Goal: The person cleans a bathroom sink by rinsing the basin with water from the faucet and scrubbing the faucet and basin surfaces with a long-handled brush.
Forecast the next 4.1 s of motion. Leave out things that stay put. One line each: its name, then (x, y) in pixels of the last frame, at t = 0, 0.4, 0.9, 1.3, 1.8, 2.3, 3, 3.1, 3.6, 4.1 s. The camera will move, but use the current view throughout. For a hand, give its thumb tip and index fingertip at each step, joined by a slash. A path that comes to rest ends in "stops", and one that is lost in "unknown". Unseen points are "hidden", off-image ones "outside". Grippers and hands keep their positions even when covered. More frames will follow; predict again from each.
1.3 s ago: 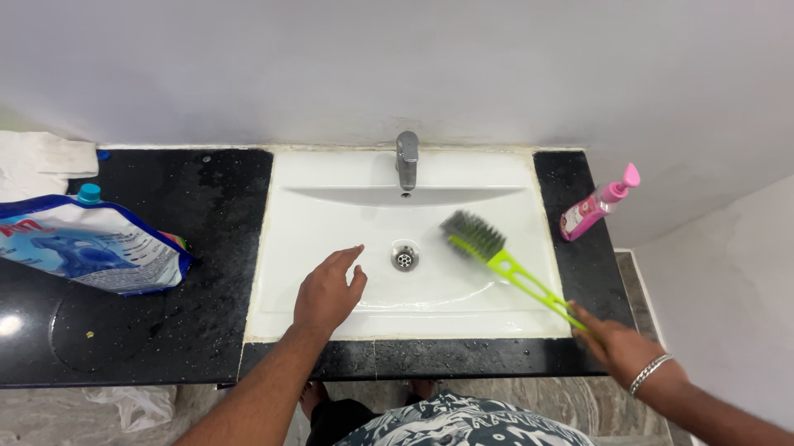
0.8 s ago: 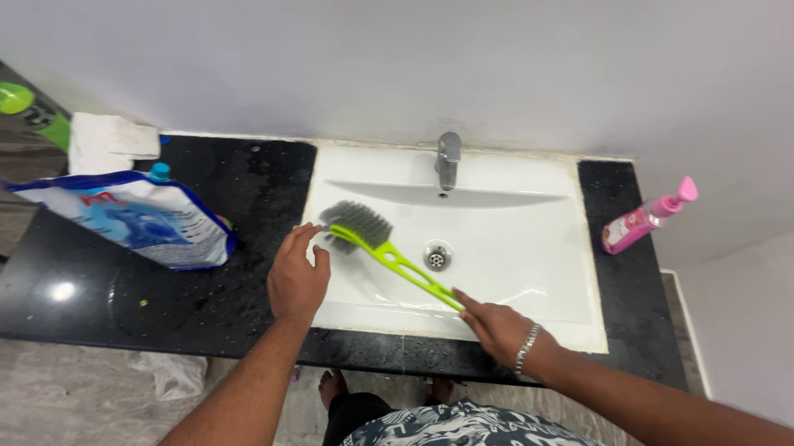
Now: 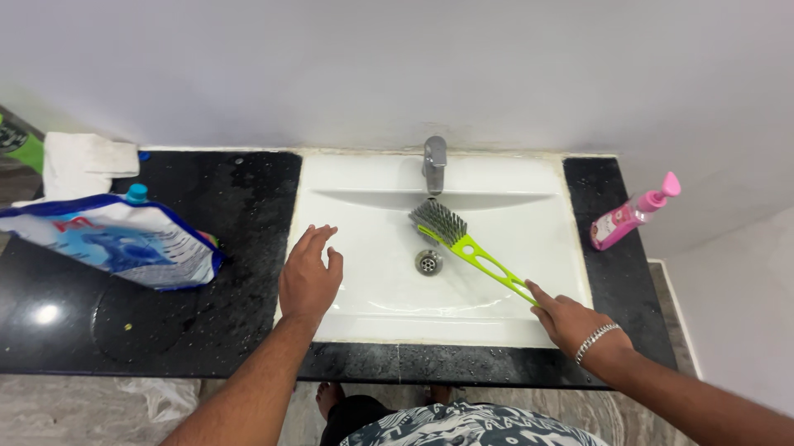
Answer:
green long-handled scrub brush: (514, 284) (533, 311) (539, 310) (536, 304) (524, 293) (547, 297) (563, 306) (566, 304) (539, 268) (514, 260)
chrome faucet lever: (435, 151) (435, 151) (448, 153) (452, 151) (452, 149) (449, 149) (447, 153) stops
left hand: (329, 252)/(333, 233) (427, 195)/(434, 175) (443, 168)/(457, 157) (448, 165)/(458, 156) (447, 163)/(454, 155) (446, 163)/(452, 156) (445, 175)/(453, 167) (448, 171)/(455, 164) (401, 172)/(390, 165) (366, 184)/(349, 183)
right hand: (537, 313)/(531, 281) (550, 327)/(543, 319) (552, 316)/(537, 323) (548, 308)/(541, 332) (532, 285)/(509, 299) (559, 296)/(535, 308) (583, 332)/(577, 315) (587, 335)/(583, 312) (570, 297)/(557, 261) (547, 287)/(530, 252)

